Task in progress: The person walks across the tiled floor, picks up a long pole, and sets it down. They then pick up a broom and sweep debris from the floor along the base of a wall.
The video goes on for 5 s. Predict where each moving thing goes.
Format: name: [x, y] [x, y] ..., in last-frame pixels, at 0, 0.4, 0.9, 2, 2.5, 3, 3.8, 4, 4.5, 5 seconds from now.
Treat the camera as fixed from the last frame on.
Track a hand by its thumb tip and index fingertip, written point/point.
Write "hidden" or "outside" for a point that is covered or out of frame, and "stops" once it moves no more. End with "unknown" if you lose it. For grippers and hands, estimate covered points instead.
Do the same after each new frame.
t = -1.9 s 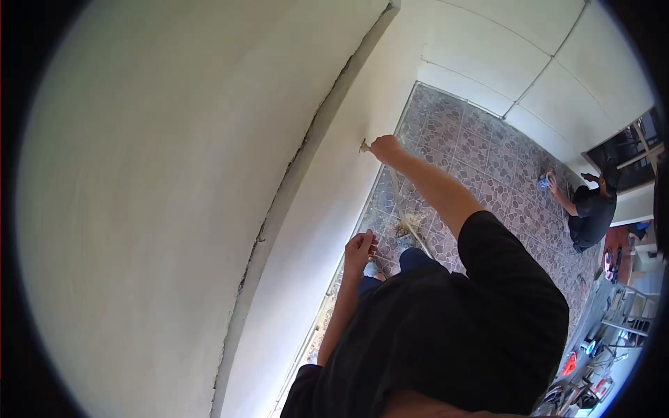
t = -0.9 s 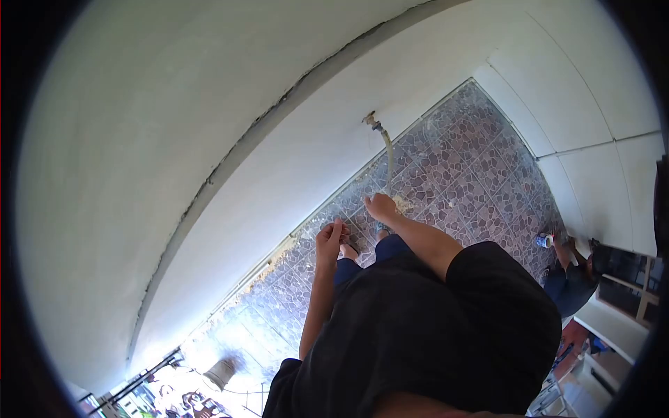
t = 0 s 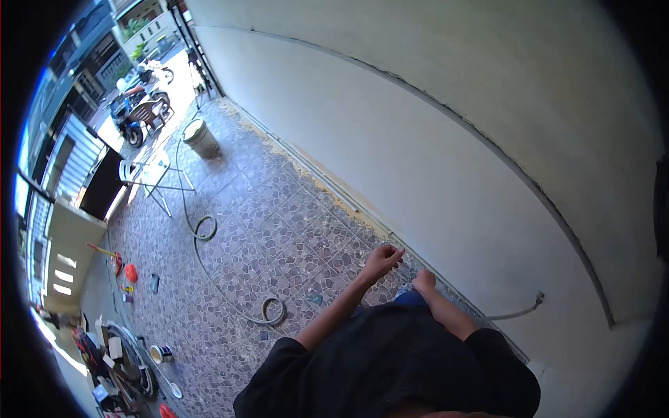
left hand: [402, 248]/[399, 257] [354, 227]/[356, 235] [335, 191]/[343, 200] [231, 180]/[236, 186] [214, 155]/[220, 160] [198, 145]/[203, 149] [174, 139]/[175, 143] [172, 127]/[173, 131] [172, 118]/[173, 121] [161, 117]/[162, 119]
right hand: [415, 280]/[419, 277] [397, 250]/[399, 247] [385, 233]/[385, 236] [302, 188]/[304, 186] [295, 173]/[296, 176] [261, 156]/[263, 159] [234, 152]/[234, 154] [228, 144]/[228, 146] [222, 121]/[222, 123] [198, 114]/[199, 115]

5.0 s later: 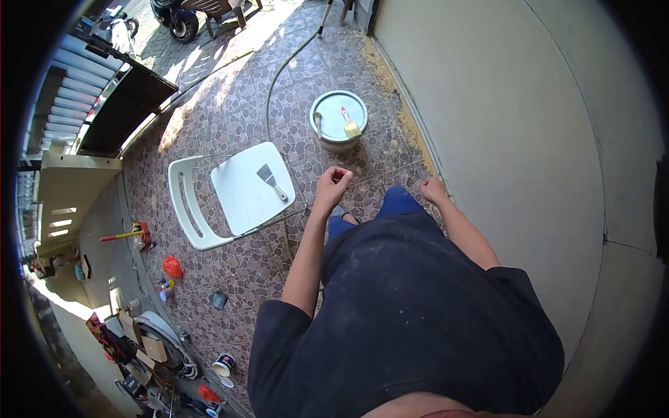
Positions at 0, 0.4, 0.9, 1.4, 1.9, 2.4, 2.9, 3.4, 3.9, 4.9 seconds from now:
left hand: [351, 174]/[349, 176] [343, 150]/[341, 153] [360, 98]/[357, 103] [356, 81]/[353, 86] [388, 63]/[384, 67] [420, 37]/[416, 41] [411, 11]/[407, 14] outside outside [364, 7]/[362, 8]
right hand: [422, 186]/[423, 188] [425, 183]/[426, 184] [416, 132]/[417, 134] [427, 132]/[427, 138] [429, 103]/[428, 107] [439, 81]/[438, 83] [436, 63]/[435, 65] [412, 34]/[410, 36] [402, 22]/[400, 23] [362, 16]/[360, 16]

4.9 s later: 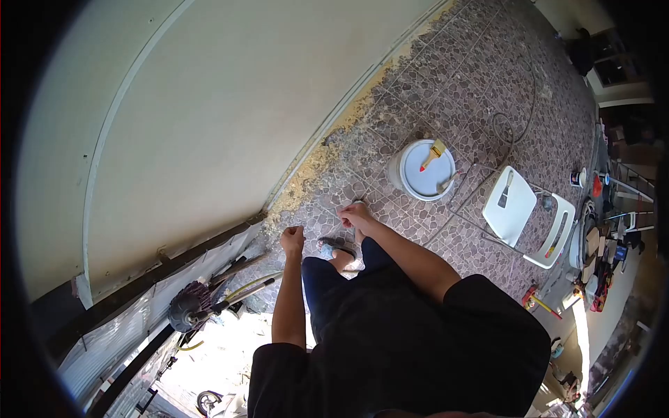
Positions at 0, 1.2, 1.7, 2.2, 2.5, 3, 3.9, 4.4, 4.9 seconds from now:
long grey pole: [347, 99] [298, 162] [306, 160] [327, 156] [357, 131] [387, 132] [490, 183] [547, 229] [547, 295]
left hand: [301, 225]/[299, 229] [286, 197]/[279, 189] [287, 192]/[284, 190] [300, 209]/[296, 206] [309, 226]/[305, 224] [317, 258]/[312, 256] [340, 281]/[336, 277] [416, 281]/[414, 275] [459, 315]/[460, 309]
right hand: [337, 212]/[337, 215] [314, 226]/[313, 224] [317, 219]/[317, 218] [321, 227]/[321, 227] [330, 233]/[332, 232] [342, 199]/[329, 206] [385, 224]/[367, 228] [474, 245]/[454, 242] [511, 310]/[499, 297]

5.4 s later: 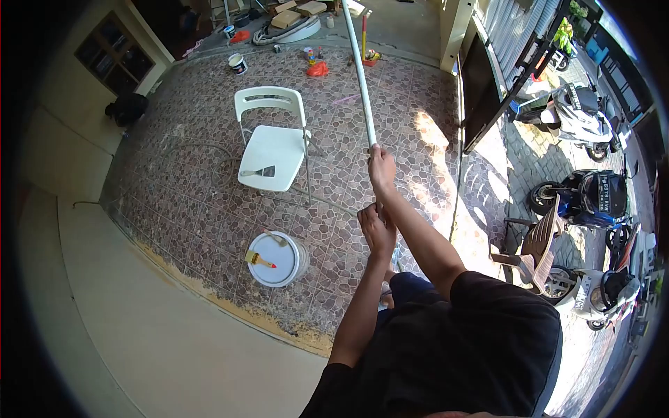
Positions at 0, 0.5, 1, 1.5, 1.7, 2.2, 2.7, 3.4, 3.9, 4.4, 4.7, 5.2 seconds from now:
long grey pole: [365, 96] [408, 87] [415, 103] [418, 108] [420, 114] [423, 121] [420, 116] [412, 102] [412, 102] [412, 102] [412, 102] hidden
left hand: [388, 208]/[379, 207] [416, 191]/[409, 190] [420, 175]/[414, 179] [423, 161]/[417, 163] [426, 164]/[420, 166] [432, 188]/[419, 180] [423, 195]/[410, 189] [337, 233]/[333, 240] [331, 253]/[330, 258] [310, 308]/[313, 310] [315, 337]/[318, 338] [355, 344]/[360, 341]
right hand: [376, 145]/[371, 157] [415, 139]/[408, 151] [417, 146]/[411, 154] [424, 208]/[411, 211] [424, 207]/[413, 207] [434, 210]/[425, 212] [419, 204]/[413, 212] [398, 242]/[399, 244] [390, 217]/[401, 216] [342, 242]/[346, 234] [301, 266]/[306, 257] [304, 281]/[292, 280]

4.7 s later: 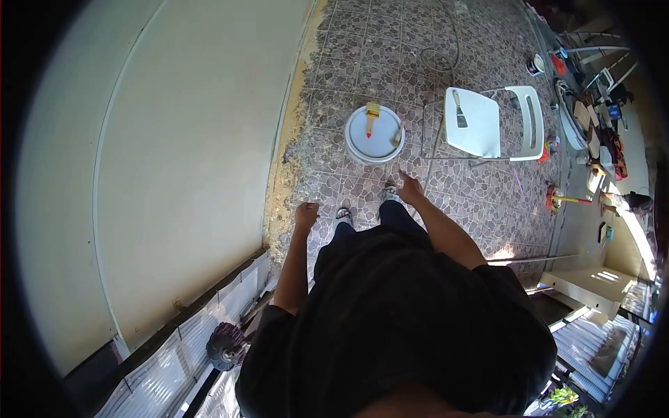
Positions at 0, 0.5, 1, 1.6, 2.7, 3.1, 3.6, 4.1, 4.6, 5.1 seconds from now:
brown stick broom: hidden [261, 305] [261, 305] [262, 307] [266, 300] [268, 304] [288, 278] [301, 195] [297, 129] [278, 74]
left hand: [318, 204]/[316, 207] [321, 250]/[323, 252] [319, 300]/[323, 299] [263, 302]/[266, 307] [242, 312]/[244, 317] [258, 307]/[258, 314] [300, 296]/[287, 298] [310, 237]/[303, 232] [282, 134]/[285, 140] [260, 61]/[261, 68]
right hand: [394, 179]/[402, 182] [376, 182]/[372, 167] [340, 213]/[328, 198] [306, 245]/[300, 241] [315, 240]/[313, 239] [316, 250]/[314, 247] [286, 261]/[300, 273] [295, 201]/[300, 207] [289, 145]/[292, 153] [267, 90]/[273, 95]

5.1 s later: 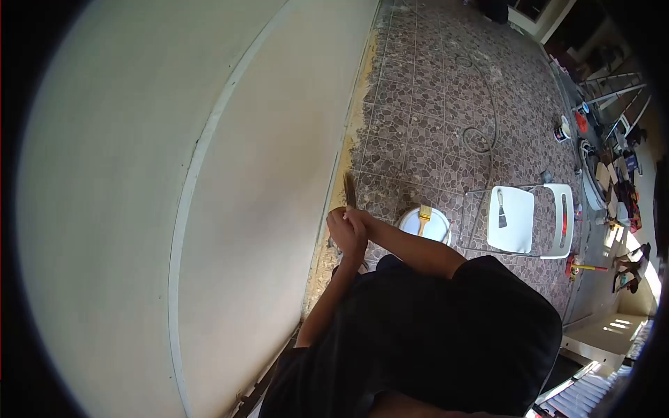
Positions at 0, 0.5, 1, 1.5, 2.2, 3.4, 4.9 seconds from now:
brown stick broom: [350, 194] [398, 153] [437, 121] [431, 56] [439, 18] outside outside
left hand: [350, 208]/[348, 211] [377, 155]/[370, 156] [394, 96]/[389, 94] [412, 54]/[409, 55] [428, 19]/[426, 18] outside outside
right hand: [341, 216]/[347, 221] [397, 161]/[398, 170] [437, 128]/[439, 134] [431, 60]/[433, 66] [442, 21]/[442, 25] outside outside

